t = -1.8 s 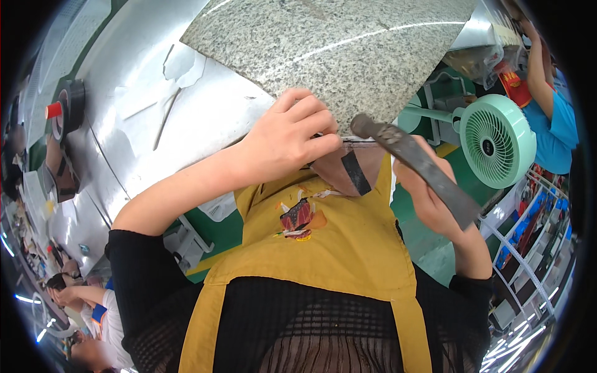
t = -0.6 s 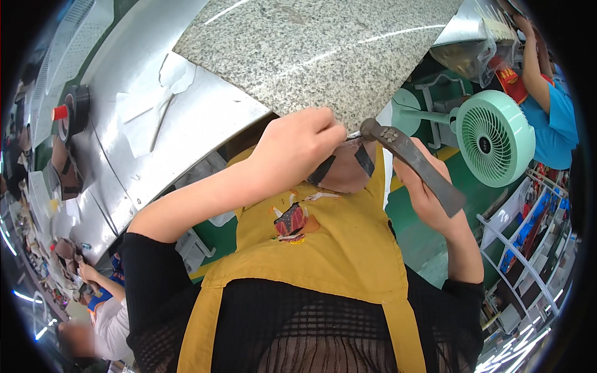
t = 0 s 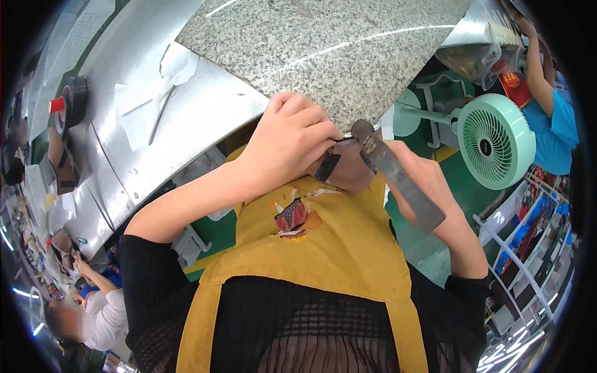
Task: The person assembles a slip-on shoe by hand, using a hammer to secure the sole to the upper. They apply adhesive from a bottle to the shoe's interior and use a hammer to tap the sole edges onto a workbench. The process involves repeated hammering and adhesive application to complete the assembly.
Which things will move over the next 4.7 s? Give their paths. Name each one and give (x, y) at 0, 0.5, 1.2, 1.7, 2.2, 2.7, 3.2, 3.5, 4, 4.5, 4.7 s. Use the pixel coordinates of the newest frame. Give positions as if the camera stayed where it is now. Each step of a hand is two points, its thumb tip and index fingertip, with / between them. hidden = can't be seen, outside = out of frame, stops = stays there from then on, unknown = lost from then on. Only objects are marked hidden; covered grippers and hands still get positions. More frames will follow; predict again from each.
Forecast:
metal hammer with wooden handle: (386, 163) (401, 152) (399, 151) (402, 155) (382, 170) (405, 151) (410, 150) (397, 165) (397, 161) (392, 164) (377, 173)
brown shoe upper with black strips: (345, 166) (348, 170) (344, 171) (343, 169) (337, 172) (342, 174) (344, 167) (342, 171) (340, 171) (335, 171) (332, 173)
left hand: (328, 143)/(338, 136) (322, 150)/(338, 141) (331, 147)/(337, 141) (323, 149)/(339, 138) (323, 147)/(334, 140) (327, 149)/(330, 142) (341, 140)/(349, 132) (330, 147)/(347, 136) (324, 147)/(340, 137) (316, 151)/(334, 140) (315, 153)/(335, 142)
right hand: (386, 180)/(379, 148) (388, 177)/(381, 144) (393, 172)/(384, 149) (396, 170)/(391, 150) (383, 181)/(373, 154) (396, 172)/(389, 157) (404, 164)/(399, 150) (397, 177)/(391, 149) (392, 177)/(386, 151) (384, 182)/(379, 152) (379, 177)/(371, 154)

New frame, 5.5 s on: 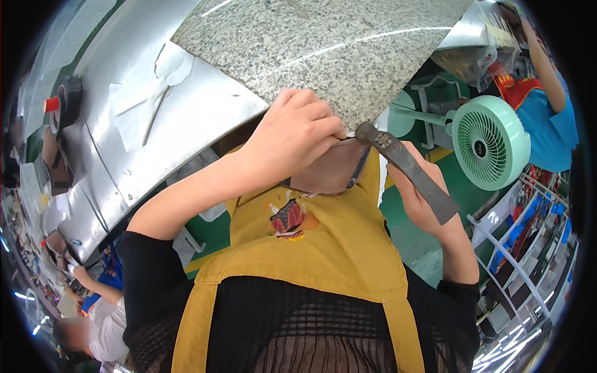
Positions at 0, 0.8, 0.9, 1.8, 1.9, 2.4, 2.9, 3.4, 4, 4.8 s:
metal hammer with wooden handle: (396, 154) (386, 162) (394, 158) (371, 174) (391, 151) (397, 157) (416, 153) (384, 160) (385, 161) (373, 163)
brown shoe upper with black strips: (331, 168) (330, 172) (332, 171) (325, 175) (329, 172) (333, 176) (330, 170) (323, 171) (325, 173) (311, 170)
left hand: (327, 140)/(337, 133) (314, 150)/(331, 139) (315, 152)/(332, 141) (318, 144)/(322, 140) (317, 144)/(322, 140) (332, 145)/(340, 139) (317, 142)/(333, 136) (312, 142)/(326, 134) (310, 149)/(324, 140) (283, 156)/(285, 145)
right hand: (393, 166)/(388, 155) (382, 180)/(378, 152) (385, 176)/(379, 151) (371, 180)/(363, 154) (381, 172)/(374, 150) (394, 175)/(386, 145) (394, 176)/(390, 147) (379, 179)/(372, 152) (371, 179)/(369, 152) (372, 182)/(362, 152)

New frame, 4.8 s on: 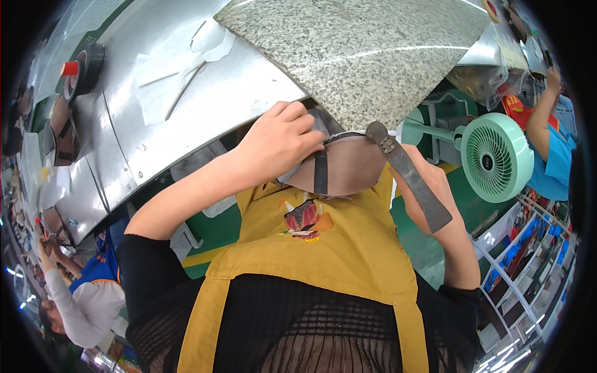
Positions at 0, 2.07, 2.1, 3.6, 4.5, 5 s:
metal hammer with wooden handle: (399, 160) (394, 63) (394, 63) (411, 149) (420, 124) (419, 132)
brown shoe upper with black strips: (336, 165) (368, 160) (368, 159) (359, 164) (361, 159) (356, 160)
left hand: (310, 148)/(313, 138) (363, 133)/(364, 123) (362, 133)/(364, 123) (352, 133)/(364, 126) (345, 135)/(361, 128) (338, 133)/(352, 128)
right hand: (397, 179)/(391, 149) (394, 129)/(399, 123) (393, 129)/(399, 123) (412, 161)/(407, 128) (418, 149)/(404, 122) (414, 152)/(403, 131)

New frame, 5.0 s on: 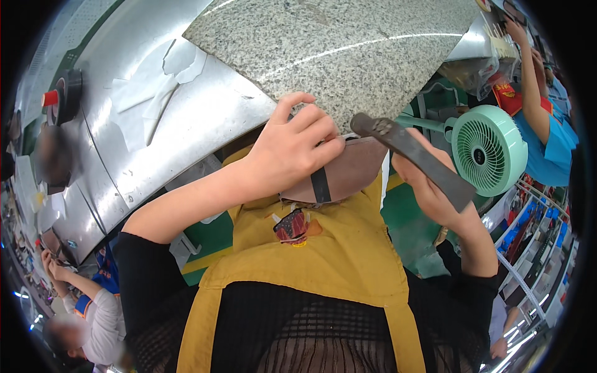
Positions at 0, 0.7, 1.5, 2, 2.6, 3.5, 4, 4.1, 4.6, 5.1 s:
metal hammer with wooden handle: (404, 144) (391, 155) (381, 166) (381, 167) (425, 153) (401, 166) (434, 149) (429, 159) (427, 153) (415, 156)
brown shoe upper with black strips: (340, 172) (337, 173) (336, 175) (336, 174) (334, 185) (324, 198) (343, 175) stops
left hand: (320, 145)/(335, 140) (315, 148)/(328, 141) (318, 144)/(322, 139) (317, 145)/(323, 143) (342, 144)/(347, 140) (336, 166)/(329, 163) (345, 136)/(341, 132) (347, 135)/(343, 132) (341, 149)/(349, 142) (341, 146)/(346, 137)
right hand: (399, 164)/(387, 142) (389, 174)/(378, 139) (378, 184)/(369, 150) (374, 176)/(363, 148) (410, 165)/(399, 141) (370, 172)/(389, 154) (412, 154)/(414, 131) (410, 167)/(409, 142) (404, 164)/(399, 137) (395, 160)/(388, 139)

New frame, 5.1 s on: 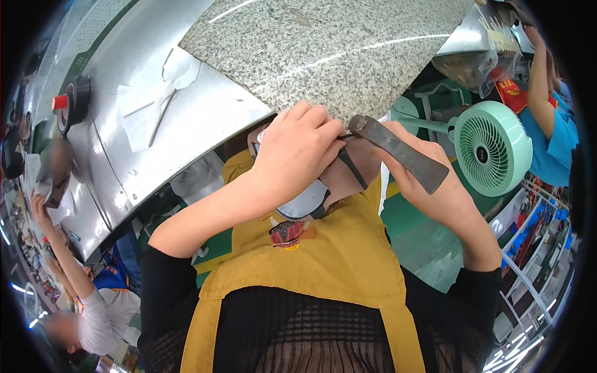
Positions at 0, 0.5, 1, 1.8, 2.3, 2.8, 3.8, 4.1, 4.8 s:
metal hammer with wooden handle: (394, 146) (403, 144) (390, 147) (384, 152) (396, 131) (411, 90) (386, 64) stops
brown shoe upper with black strips: (334, 175) (337, 176) (336, 175) (335, 177) (334, 165) (332, 145) (295, 140) (323, 47) (326, 17)
left hand: (329, 144)/(333, 135) (325, 153)/(337, 141) (327, 146)/(333, 133) (318, 158)/(332, 145) (320, 153)/(328, 142) (321, 149)/(330, 135) (307, 180)/(312, 163) (271, 12)/(306, 24) (178, 11)/(217, 1)
right hand: (382, 155)/(374, 134) (387, 153)/(378, 134) (377, 156)/(367, 134) (376, 169)/(368, 137) (380, 149)/(370, 134) (390, 107)/(381, 95) (335, 160)/(319, 154) (441, 86)/(408, 60) (442, 29)/(412, 18)

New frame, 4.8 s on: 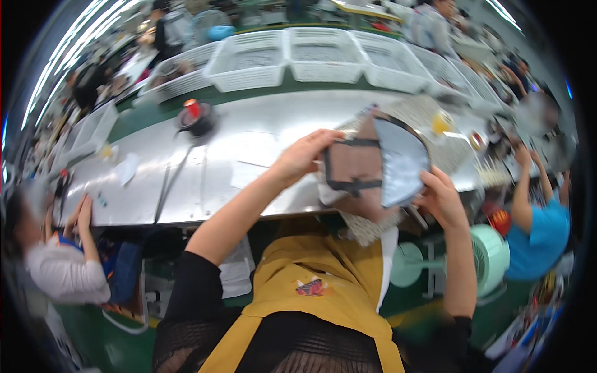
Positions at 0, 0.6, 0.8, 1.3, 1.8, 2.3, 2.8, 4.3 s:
brown shoe upper with black strips: (373, 166) (408, 41) (392, 56) stops
brown shoe upper with black strips: (173, 75) (173, 75) (173, 75) (173, 75) (173, 75) (155, 77) (192, 12) (248, 32)
white plastic basket: (179, 73) (179, 73) (179, 73) (179, 73) (184, 74) (169, 81) (210, 19) (269, 63)
white plastic basket: (248, 61) (248, 61) (248, 61) (248, 61) (248, 61) (248, 61) (171, 82) (136, 90)
white plastic basket: (325, 54) (325, 54) (325, 54) (325, 54) (325, 54) (327, 53) (228, 68) (170, 84)
left hand: (331, 133)/(340, 137) (278, 181)/(282, 180) (279, 166)/(283, 165) (228, 85)/(230, 79) (196, 89)/(196, 82) (159, 99)/(158, 91) (187, 44)/(190, 38) (232, 29)/(233, 21)
right hand: (425, 170)/(415, 167) (436, 47)/(422, 48) (372, 114)/(369, 109) (352, 144)/(350, 129) (356, 147)/(352, 130) (350, 78)/(351, 66) (232, 105)/(225, 92) (345, 165)/(339, 149)

